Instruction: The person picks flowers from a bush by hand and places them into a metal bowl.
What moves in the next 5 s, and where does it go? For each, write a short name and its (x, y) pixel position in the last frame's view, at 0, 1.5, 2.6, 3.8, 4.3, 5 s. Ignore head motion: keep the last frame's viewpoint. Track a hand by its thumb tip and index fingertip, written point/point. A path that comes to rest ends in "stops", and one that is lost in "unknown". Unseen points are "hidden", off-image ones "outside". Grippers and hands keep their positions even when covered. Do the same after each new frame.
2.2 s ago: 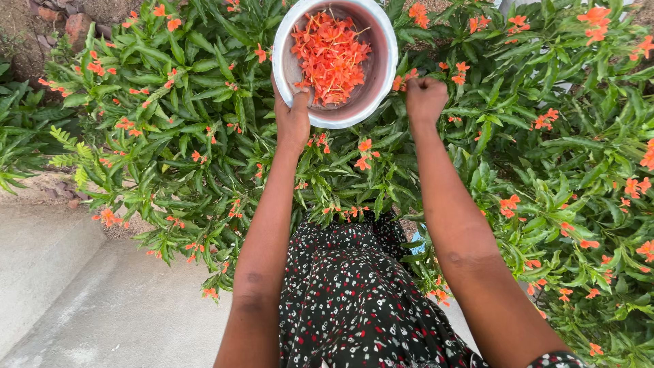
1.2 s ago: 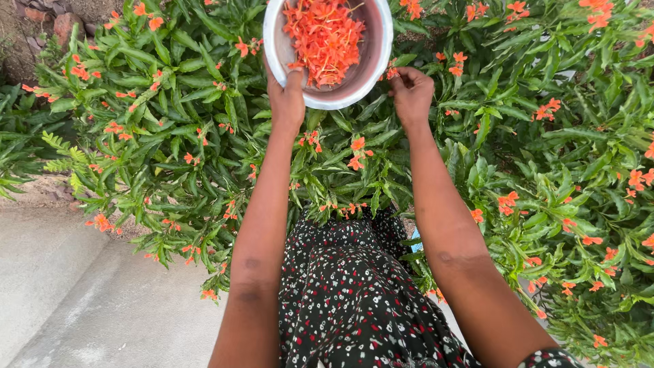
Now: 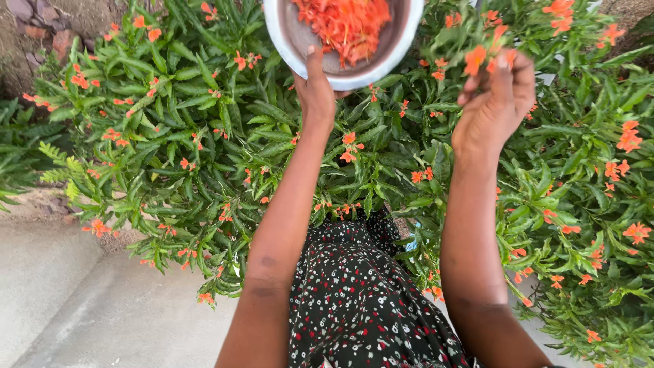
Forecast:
metal bowl of orange flowers: (343, 15) outside (353, 69) outside outside outside
left hand: (312, 51)/(316, 48) (352, 35)/(341, 24) (277, 71)/(252, 34) outside outside (378, 10)/outside
right hand: (504, 58)/(504, 61) (377, 123)/(383, 90) (405, 74)/(412, 61) outside outside outside

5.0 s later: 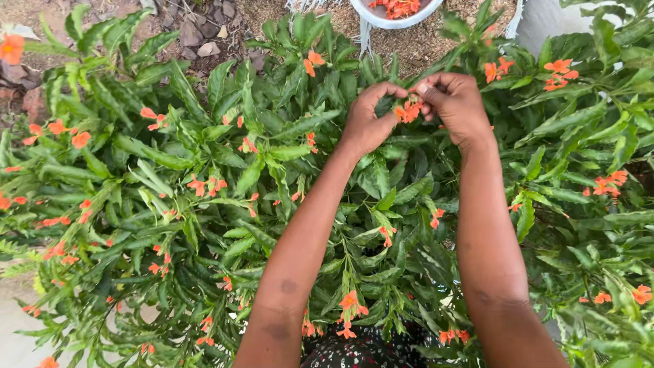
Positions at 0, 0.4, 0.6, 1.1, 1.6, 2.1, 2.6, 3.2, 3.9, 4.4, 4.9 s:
bunch of orange flowers: (409, 109) (422, 97) (413, 106) (404, 113) (402, 115) (402, 115) hidden hidden hidden (503, 155) (485, 139)
left hand: (397, 112)/(401, 95) (392, 116)/(394, 107) (388, 116)/(388, 85) (396, 116)/(393, 103) (392, 121)/(395, 110) (389, 126)/(395, 115) (390, 112)/(389, 102) (382, 120)/(383, 110) (378, 124)/(385, 108) (474, 136)/(464, 131) (452, 125)/(457, 125)
right hand: (420, 89)/(417, 90) (433, 101)/(432, 90) (412, 117)/(419, 97) (414, 120)/(414, 115) (405, 120)/(404, 114) (398, 114)/(401, 109) (419, 61)/(417, 63) (348, 79)/(334, 55) (411, 61)/(411, 58) (486, 148)/(483, 141) (466, 137)/(466, 127)

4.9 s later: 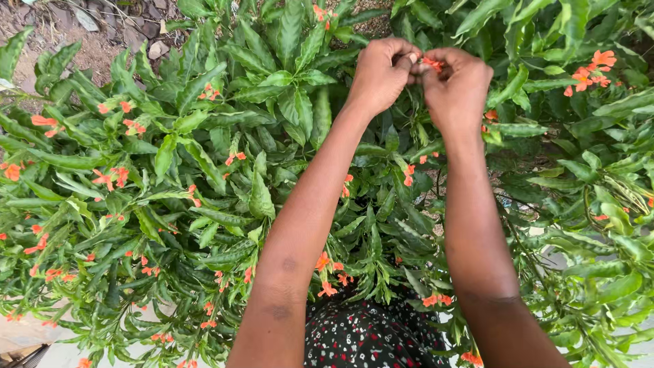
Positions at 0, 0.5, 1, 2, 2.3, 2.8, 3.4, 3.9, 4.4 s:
bunch of orange flowers: (432, 64) (447, 53) (456, 47) (438, 20) (447, 65) (432, 58) (415, 52) (435, 50) (422, 56)
bunch of orange flowers: hidden hidden hidden (392, 19) (386, 48) (397, 52) (389, 62) (382, 24) hidden
left hand: (414, 54)/(421, 54) (394, 22)/(402, 26) unknown
right hand: (429, 67)/(427, 55) (444, 51)/(438, 48) (451, 44)/(446, 37) (437, 17)/(440, 19) (436, 70)/(432, 70) (425, 96)/(422, 98) (405, 52)/(413, 50) (418, 53)/(418, 50) (402, 57)/(403, 57)

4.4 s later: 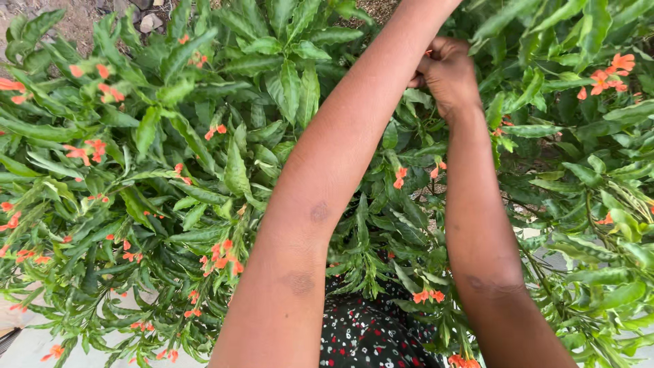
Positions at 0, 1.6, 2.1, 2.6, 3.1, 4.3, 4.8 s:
bunch of orange flowers: (428, 52) hidden hidden hidden (523, 24) (514, 53) (451, 86)
bunch of orange flowers: hidden hidden hidden hidden (470, 36) (461, 14) (416, 85)

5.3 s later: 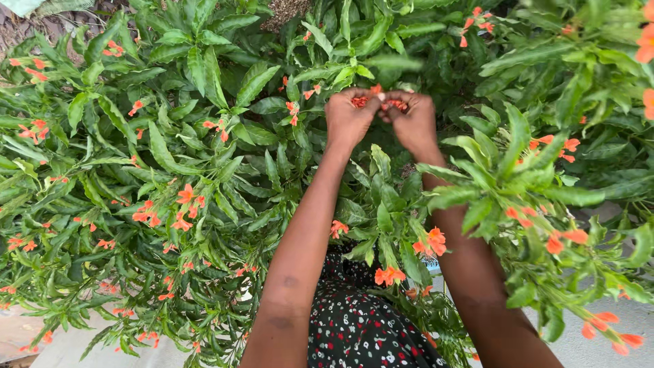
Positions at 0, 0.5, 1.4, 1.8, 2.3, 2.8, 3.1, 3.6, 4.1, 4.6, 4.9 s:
bunch of orange flowers: (395, 103) (404, 112) (378, 177) (290, 41) hidden hidden hidden hidden hidden hidden hidden
bunch of orange flowers: (360, 101) (362, 105) (295, 92) outside hidden hidden hidden hidden hidden hidden hidden
small bunch of orange flowers: hidden hidden hidden hidden hidden hidden hidden outside (463, 20) (497, 24) (428, 52)
left hand: (376, 98)/(374, 96) (380, 101)/(381, 103) (316, 83)/(320, 80) outside unknown
right hand: (387, 106)/(380, 97) (393, 115)/(389, 111) (357, 182)/(355, 180) (265, 52)/(266, 58) outside outside outside outside (465, 22)/outside (491, 33)/(490, 23) (429, 55)/(427, 45)

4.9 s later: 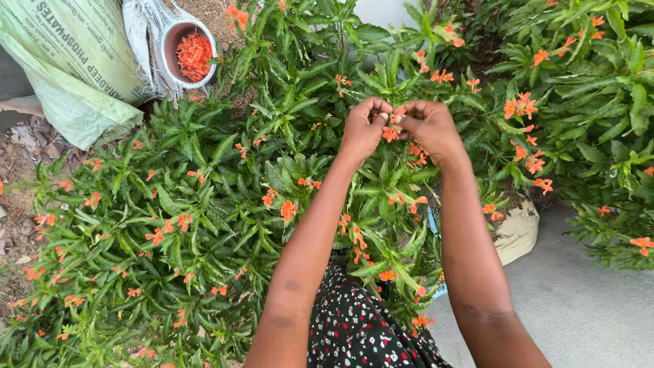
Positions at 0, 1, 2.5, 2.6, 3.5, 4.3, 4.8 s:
small bunch of orange flowers: (398, 118) (430, 113) (426, 131) (423, 131) hidden (410, 136) (420, 168)
left hand: (385, 116)/(389, 111) (377, 114)/(382, 112) (394, 116)/(397, 111) (398, 109)/(401, 104) (381, 137)/(380, 131) (372, 146)/(372, 141) (382, 155)/(385, 153)
right hand: (398, 120)/(395, 114) (438, 101)/(435, 97) (431, 132)/(430, 124) (430, 135)/(427, 130) (388, 155)/(387, 151) (404, 139)/(406, 138) (415, 172)/(414, 169)

